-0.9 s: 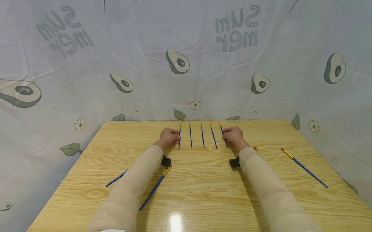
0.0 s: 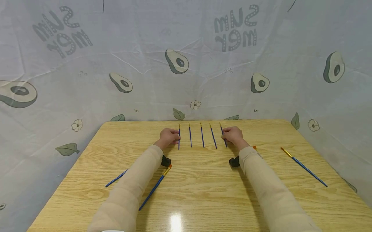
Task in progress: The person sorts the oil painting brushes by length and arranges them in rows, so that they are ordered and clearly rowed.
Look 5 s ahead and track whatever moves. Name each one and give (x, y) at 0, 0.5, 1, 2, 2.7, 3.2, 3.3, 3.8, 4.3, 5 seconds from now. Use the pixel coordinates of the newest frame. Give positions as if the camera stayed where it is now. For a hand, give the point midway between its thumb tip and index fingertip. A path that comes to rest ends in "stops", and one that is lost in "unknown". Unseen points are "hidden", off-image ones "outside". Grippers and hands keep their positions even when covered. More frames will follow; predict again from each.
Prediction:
left hand: (184, 135) (183, 135) (184, 134) (183, 136) (174, 151) (164, 163) (164, 165) (162, 174) (163, 176) (167, 180)
right hand: (226, 133) (225, 133) (225, 133) (229, 132) (244, 140) (255, 146) (256, 148) (262, 156) (262, 162) (261, 164)

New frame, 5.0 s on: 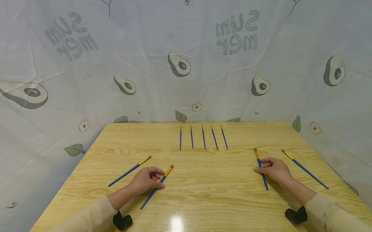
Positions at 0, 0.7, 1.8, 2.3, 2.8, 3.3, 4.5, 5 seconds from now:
long blue flat paintbrush: (158, 186) (156, 184) (156, 181) (160, 178) (168, 178) (177, 180) (193, 180) (195, 179)
long blue wide flat paintbrush: (262, 169) (262, 169) (262, 168) (253, 167) (241, 168) (229, 171) (212, 178) (211, 178)
left hand: (168, 180) (167, 179) (166, 175) (169, 172) (176, 171) (184, 172) (197, 172) (199, 172)
right hand: (261, 165) (263, 166) (263, 165) (253, 164) (241, 165) (229, 167) (214, 173) (213, 175)

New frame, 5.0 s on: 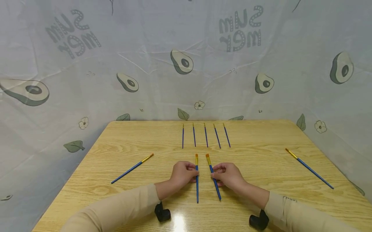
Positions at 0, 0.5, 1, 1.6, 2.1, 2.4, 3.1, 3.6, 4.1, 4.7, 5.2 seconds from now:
left hand: (202, 170) (202, 172) (202, 172) (201, 171) (201, 170) (200, 170) (180, 166) (155, 161) (138, 156) (135, 157) (138, 160)
right hand: (216, 173) (215, 173) (215, 174) (215, 174) (215, 174) (216, 173) (232, 165) (254, 157) (283, 152) (303, 153) (303, 158)

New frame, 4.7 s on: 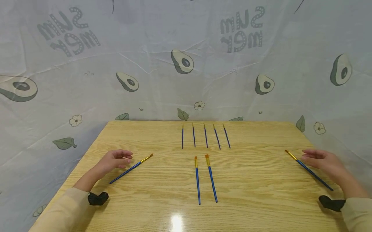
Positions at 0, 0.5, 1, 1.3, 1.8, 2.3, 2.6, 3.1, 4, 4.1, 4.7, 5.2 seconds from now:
long blue paintbrush: (132, 168) (132, 168) (131, 169) (132, 168) (132, 169) (132, 167) (131, 166) (132, 164) (142, 165) (144, 165) (154, 170) (162, 172)
long blue paintbrush: (309, 170) (309, 170) (309, 169) (309, 170) (309, 170) (310, 170) (310, 169) (311, 168) (294, 163) (290, 163) (272, 162) (255, 165)
left hand: (135, 157) (137, 160) (141, 164) (142, 165) (142, 165) (141, 164) (141, 162) (141, 160) (150, 159) (152, 160) (162, 163) (169, 166)
right hand: (303, 155) (303, 159) (302, 160) (302, 162) (301, 162) (302, 162) (302, 161) (302, 159) (288, 155) (284, 155) (267, 154) (251, 157)

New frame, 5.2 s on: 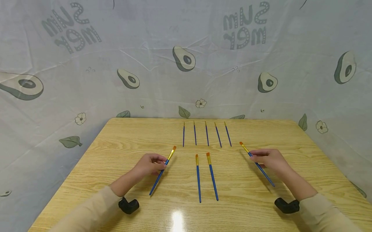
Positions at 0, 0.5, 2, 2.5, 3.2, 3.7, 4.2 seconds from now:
long blue paintbrush: (163, 170) (170, 172) (180, 175) (180, 176) (181, 177) (181, 177) hidden
long blue paintbrush: (257, 164) (243, 168) (231, 175) (230, 175) (230, 176) (229, 176) hidden
left hand: (170, 163) (177, 165) (185, 169) stops
right hand: (253, 156) (241, 159) (230, 166) stops

